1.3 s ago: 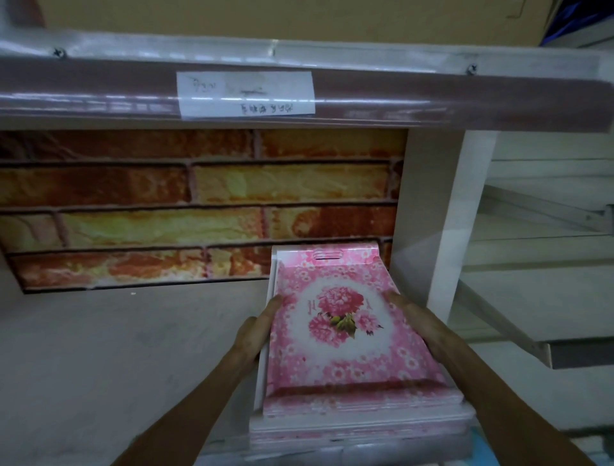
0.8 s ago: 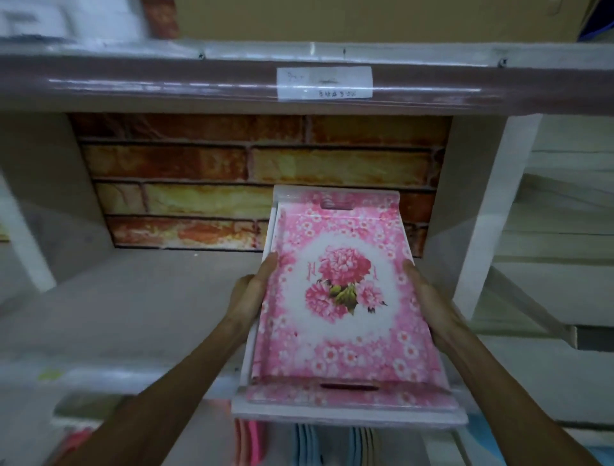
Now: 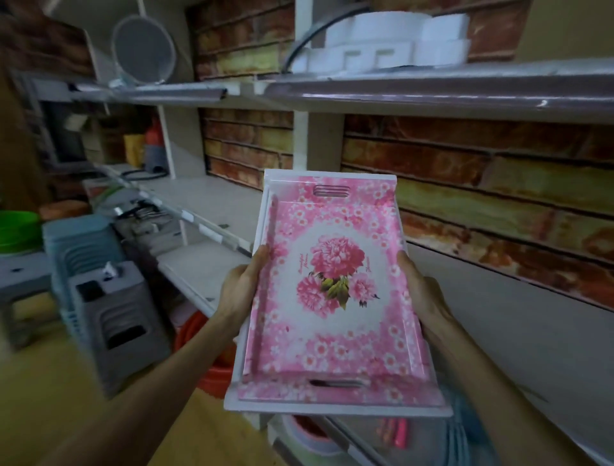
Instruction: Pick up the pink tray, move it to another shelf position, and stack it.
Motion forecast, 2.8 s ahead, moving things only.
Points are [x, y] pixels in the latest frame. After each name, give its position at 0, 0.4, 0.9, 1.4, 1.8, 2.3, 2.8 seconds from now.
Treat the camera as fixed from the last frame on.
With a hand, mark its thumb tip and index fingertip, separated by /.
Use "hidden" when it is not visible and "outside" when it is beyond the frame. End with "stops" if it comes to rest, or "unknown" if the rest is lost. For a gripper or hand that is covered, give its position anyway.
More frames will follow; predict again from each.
stack of pink floral trays: [334, 288] [224, 247] [197, 215] [223, 195] [244, 197] [255, 201] [257, 207]
left hand: [268, 245]/[277, 273] [161, 213]/[178, 238] [149, 186]/[163, 206] [192, 171]/[200, 187] [225, 174]/[231, 189] [240, 180]/[246, 194] [244, 184]/[246, 198]
right hand: [399, 254]/[395, 279] [279, 219]/[273, 234] [237, 191]/[234, 209] [251, 175]/[249, 188] [267, 181]/[269, 193] [273, 190]/[279, 206] [276, 195]/[282, 213]

